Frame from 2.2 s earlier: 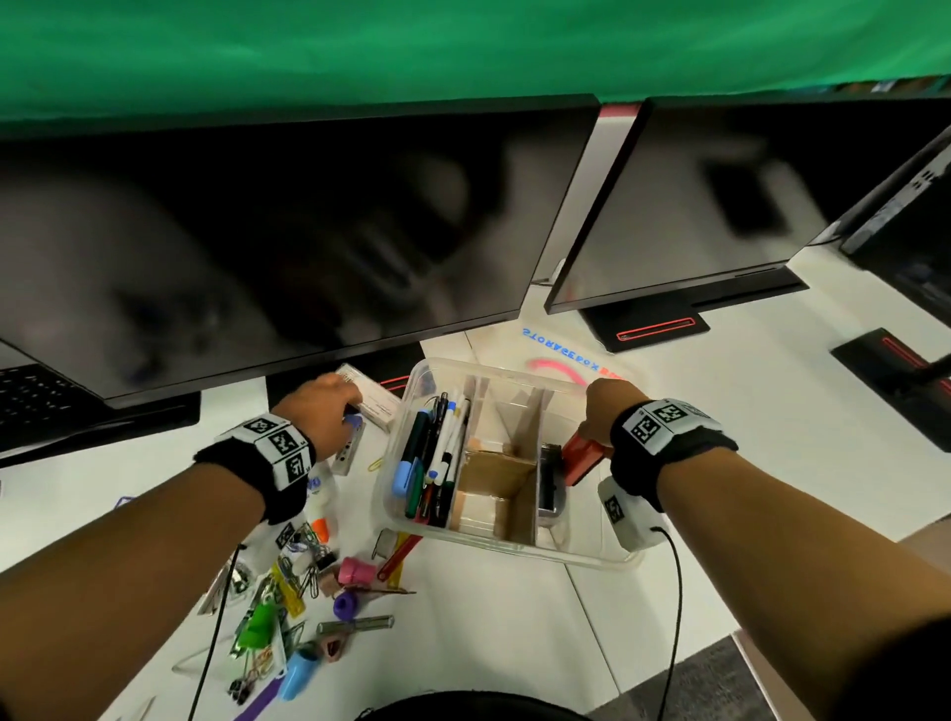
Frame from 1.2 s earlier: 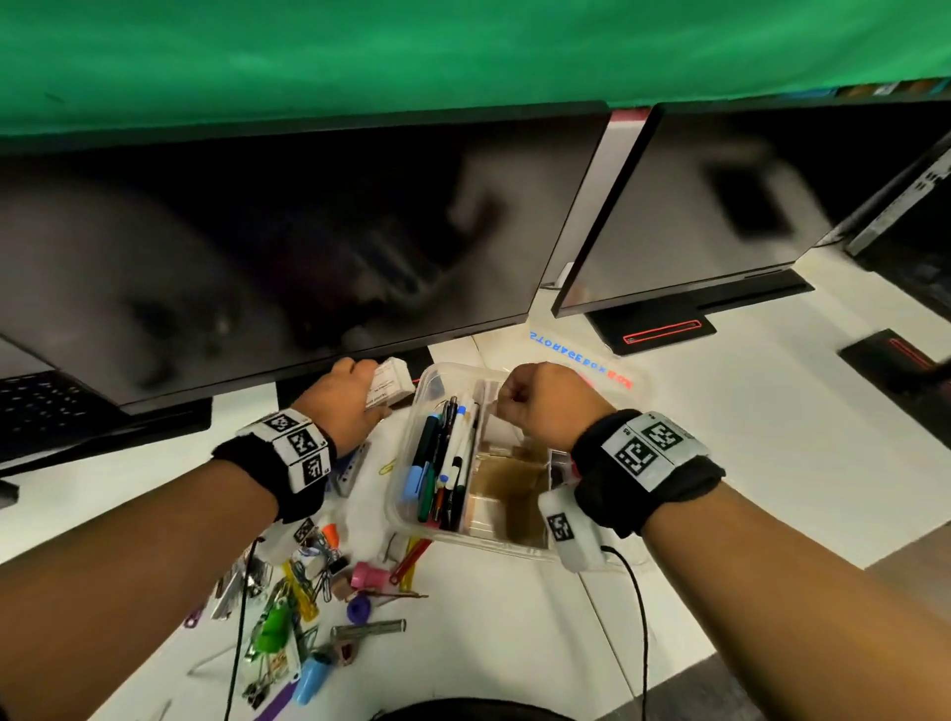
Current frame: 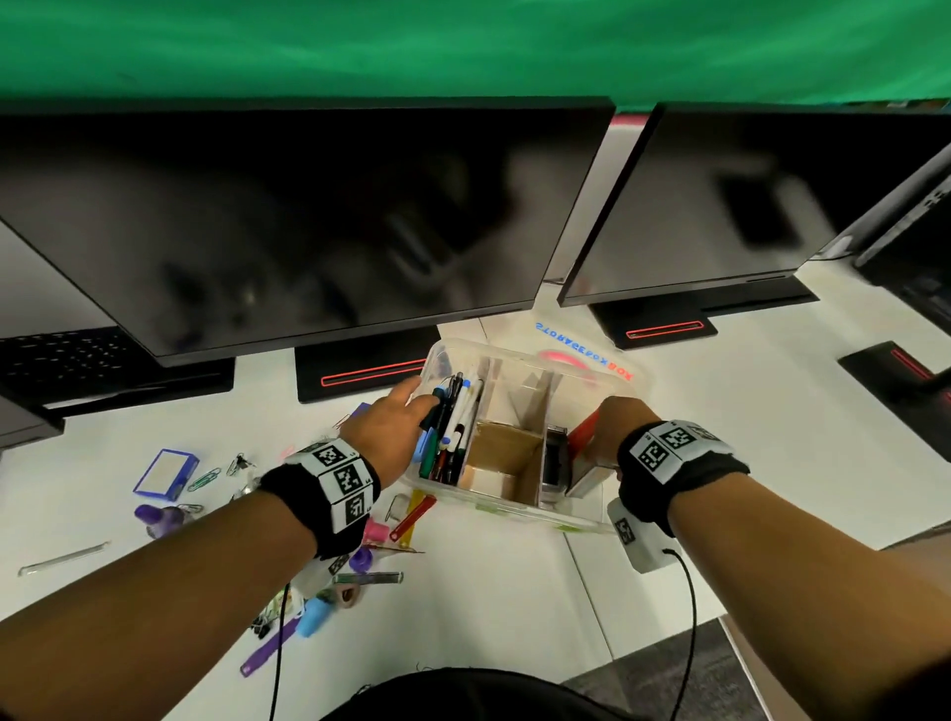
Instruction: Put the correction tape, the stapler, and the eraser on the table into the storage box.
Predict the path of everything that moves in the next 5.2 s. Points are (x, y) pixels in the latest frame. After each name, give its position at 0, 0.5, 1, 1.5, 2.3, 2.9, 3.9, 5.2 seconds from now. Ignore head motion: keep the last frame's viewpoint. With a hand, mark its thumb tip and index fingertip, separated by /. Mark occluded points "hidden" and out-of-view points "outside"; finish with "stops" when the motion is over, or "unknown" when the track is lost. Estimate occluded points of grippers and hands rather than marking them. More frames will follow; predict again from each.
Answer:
white rectangular carton: (591, 479) (587, 470) (584, 461) stops
small blue and white flat box: (166, 474) (166, 474) (159, 475) (152, 475) (151, 486) (368, 422) (453, 450) (575, 440)
small blue stapler: (364, 425) (364, 425) (364, 425) (368, 413) (356, 467) (519, 388) hidden hidden
left hand: (414, 433)/(437, 389) (424, 422)/(433, 393) (210, 468)/(234, 457) (125, 483)/(150, 461) (159, 502)/(177, 471) (375, 448)/(398, 409) (459, 466)/(471, 377) (454, 477)/(453, 437)
right hand: (578, 453)/(588, 444) (566, 445)/(593, 430) (351, 432)/(371, 416) (329, 457)/(342, 424) (334, 445)/(361, 440) (535, 378)/(534, 375) (559, 424)/(566, 411) (576, 448)/(593, 420)

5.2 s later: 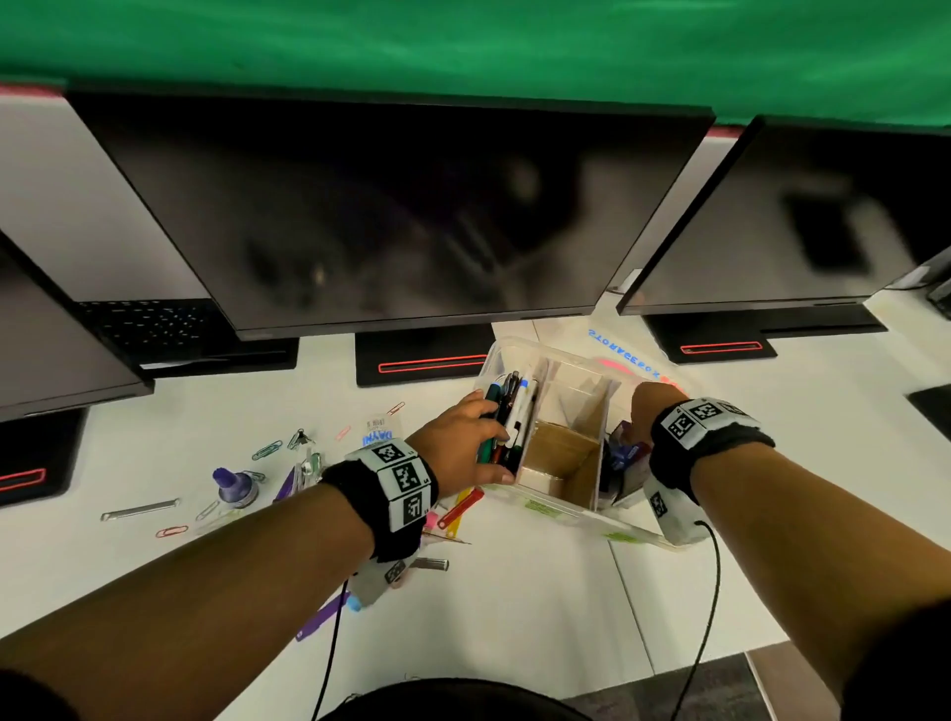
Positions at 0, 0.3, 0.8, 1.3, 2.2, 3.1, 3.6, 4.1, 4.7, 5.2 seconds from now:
white glue bottle with orange cap: (377, 437) (377, 437) (377, 437) (373, 446) (385, 418) hidden hidden (647, 515) stops
small purple bottle: (235, 486) (235, 486) (234, 487) (233, 489) (300, 446) (426, 504) (432, 509) (502, 460) hidden hidden
left hand: (512, 473)/(510, 433) (496, 466)/(497, 438) (242, 462)/(265, 442) (216, 479)/(243, 468) (290, 428)/(310, 418) (426, 497)/(486, 444) (434, 501)/(485, 445) (494, 439)/(507, 439) (474, 463)/(490, 460) (453, 469)/(485, 457)
right hand: (625, 458)/(643, 432) (577, 381)/(605, 387) (373, 487)/(363, 481) (382, 479)/(384, 472) (404, 409)/(407, 411) (656, 485)/(657, 464) (639, 476)/(644, 469) (476, 480)/(489, 462) (613, 484)/(622, 474) (590, 456)/(609, 469)

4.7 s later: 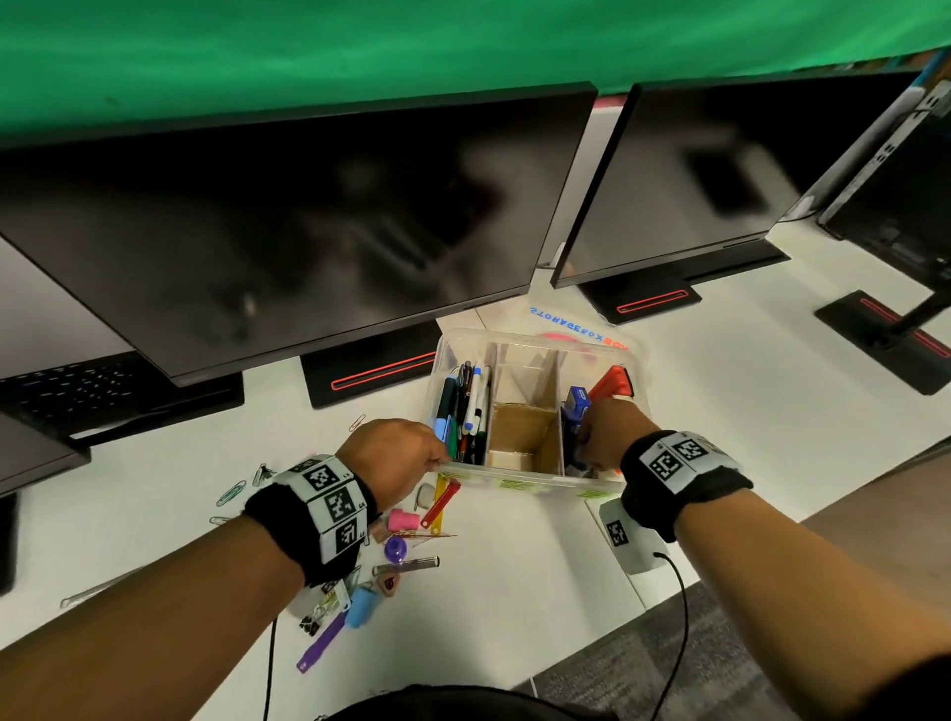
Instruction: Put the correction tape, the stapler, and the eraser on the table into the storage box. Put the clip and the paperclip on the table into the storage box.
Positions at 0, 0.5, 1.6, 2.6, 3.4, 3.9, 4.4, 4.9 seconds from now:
round purple pencil sharpener: (395, 549) (395, 549) (363, 551) (349, 560) (350, 506) (499, 426) (519, 459) (519, 459)
green pencil sharpener: (322, 569) (322, 569) (322, 569) hidden hidden (478, 448) (494, 457) (494, 457)
pink pencil sharpener: (403, 520) (403, 520) (403, 520) (405, 523) (482, 476) (534, 444) hidden hidden
left hand: (443, 456)/(458, 450) (425, 466)/(453, 448) (195, 705)/(177, 674) (324, 579)/(358, 528) (338, 506)/(353, 488) (488, 431)/(500, 403) (472, 427)/(493, 400) (337, 575)/(347, 564)
right hand: (578, 446)/(584, 435) (553, 425)/(572, 434) (357, 571)/(364, 559) (395, 534)/(392, 515) (365, 509)/(355, 512) (537, 455)/(517, 442) (545, 474)/(545, 468) (410, 546)/(408, 539)

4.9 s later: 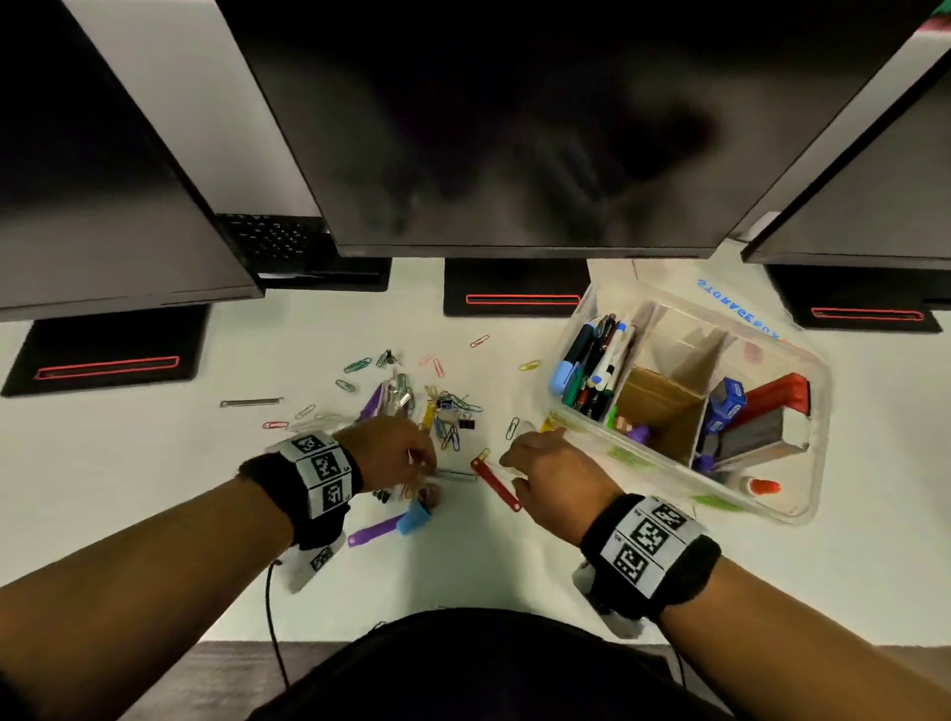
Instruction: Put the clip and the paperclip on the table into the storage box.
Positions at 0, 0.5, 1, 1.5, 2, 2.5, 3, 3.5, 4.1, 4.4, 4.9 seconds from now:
light blue pencil sharpener: (413, 517) (407, 504) (400, 490) (368, 413) (531, 380) (641, 430) hidden hidden hidden hidden hidden
bunch of red and yellow fastener strips: (539, 443) (539, 443) (539, 443) (539, 443) (539, 443) (539, 443) (539, 443) (534, 436) (448, 451) (448, 451) (442, 444)
bunch of white and silver fastener strips: hidden hidden hidden hidden hidden hidden hidden (313, 420) (313, 423) (330, 447) (334, 435)
left hand: (426, 470)/(436, 465) (418, 523)/(441, 488) (402, 497)/(424, 472) (381, 427)/(389, 401) (545, 394)/(557, 368) (659, 416)/(669, 386) (427, 389)/(437, 377) (304, 439)/(309, 397) (276, 428)/(296, 398) (312, 435)/(336, 411) (324, 452)/(329, 450)
right hand: (505, 471)/(498, 465) (501, 461)/(495, 441) (441, 417)/(438, 401) (440, 401)/(440, 396) (646, 418)/(655, 395) (682, 437)/(675, 451) (609, 420)/(602, 426) (495, 492)/(511, 453) (465, 489)/(488, 456) (476, 490)/(469, 472) (455, 443)/(448, 450)

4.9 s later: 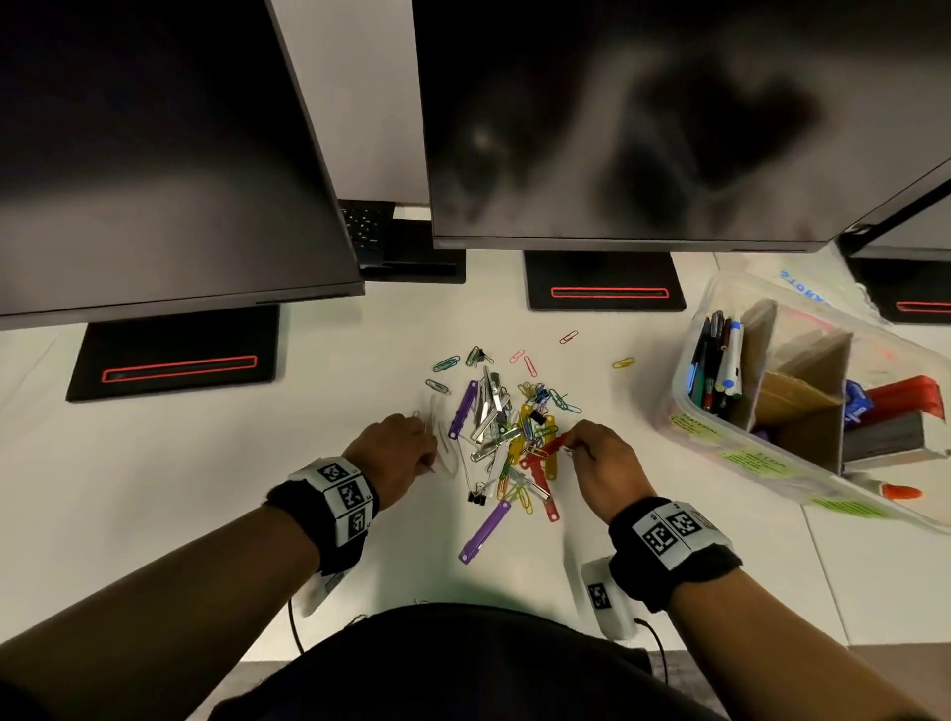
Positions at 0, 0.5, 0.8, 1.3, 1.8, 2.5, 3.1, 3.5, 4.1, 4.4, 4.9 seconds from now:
bunch of red and yellow fastener strips: (551, 447) (546, 445) (571, 441) (570, 442) (556, 440) (541, 462) (539, 459) (567, 437) (562, 443) (552, 444) (758, 331)
bunch of white and silver fastener strips: (435, 439) (437, 420) (456, 419) (444, 431) (437, 429) (435, 402) (430, 394) (441, 406) (455, 391) (493, 372) (635, 309)
left hand: (430, 458)/(430, 454) (431, 413)/(419, 404) (455, 425)/(445, 399) (428, 426)/(435, 407) (419, 424)/(426, 411) (414, 398)/(422, 394) (416, 390)/(431, 393) (435, 395)/(445, 395) (446, 382)/(458, 396) (481, 374)/(496, 388) (618, 309)/(640, 320)
right hand: (573, 448)/(563, 455) (542, 457)/(546, 445) (579, 439)/(583, 438) (577, 436)/(578, 442) (561, 441)/(559, 449) (534, 475)/(551, 479) (549, 473)/(559, 467) (572, 449)/(586, 461) (570, 447)/(572, 446) (561, 450)/(566, 451) (747, 330)/(750, 362)

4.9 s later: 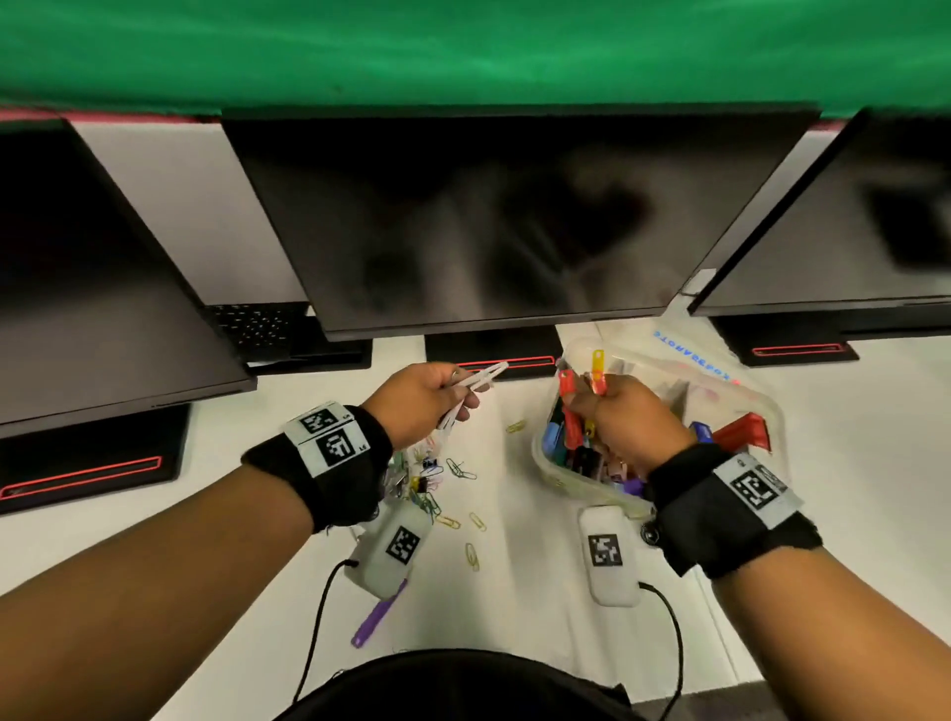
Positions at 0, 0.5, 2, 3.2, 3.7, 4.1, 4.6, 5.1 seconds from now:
clear plastic storage box with dividers: (661, 434) (661, 434) (661, 431) (639, 432) stops
bunch of white and silver fastener strips: (475, 381) (630, 402) (648, 408) hidden hidden hidden hidden hidden
purple fastener strip: (376, 615) (376, 615) (376, 615) hidden (339, 468) hidden hidden hidden
purple fastener strip: (367, 479) (367, 479) (367, 479) (367, 479) (367, 479) (385, 476) (393, 461) (394, 456)
bunch of silver metal fasteners: hidden hidden hidden (385, 481) (396, 489) (425, 458) (445, 445) (444, 446)
left hand: (462, 382)/(483, 389) (613, 404)/(634, 415) (542, 396)/(572, 394) (365, 557)/(371, 551) (335, 475)/(337, 473) (386, 509)/(371, 488) (393, 504)/(397, 496) (393, 473)/(392, 468)
right hand: (568, 390)/(570, 417) (653, 397)/(664, 407) (662, 507)/(640, 491) (421, 476)/(389, 459) (414, 481)/(400, 472) (439, 472)/(440, 468) (461, 451)/(447, 452) (458, 448)/(443, 453)

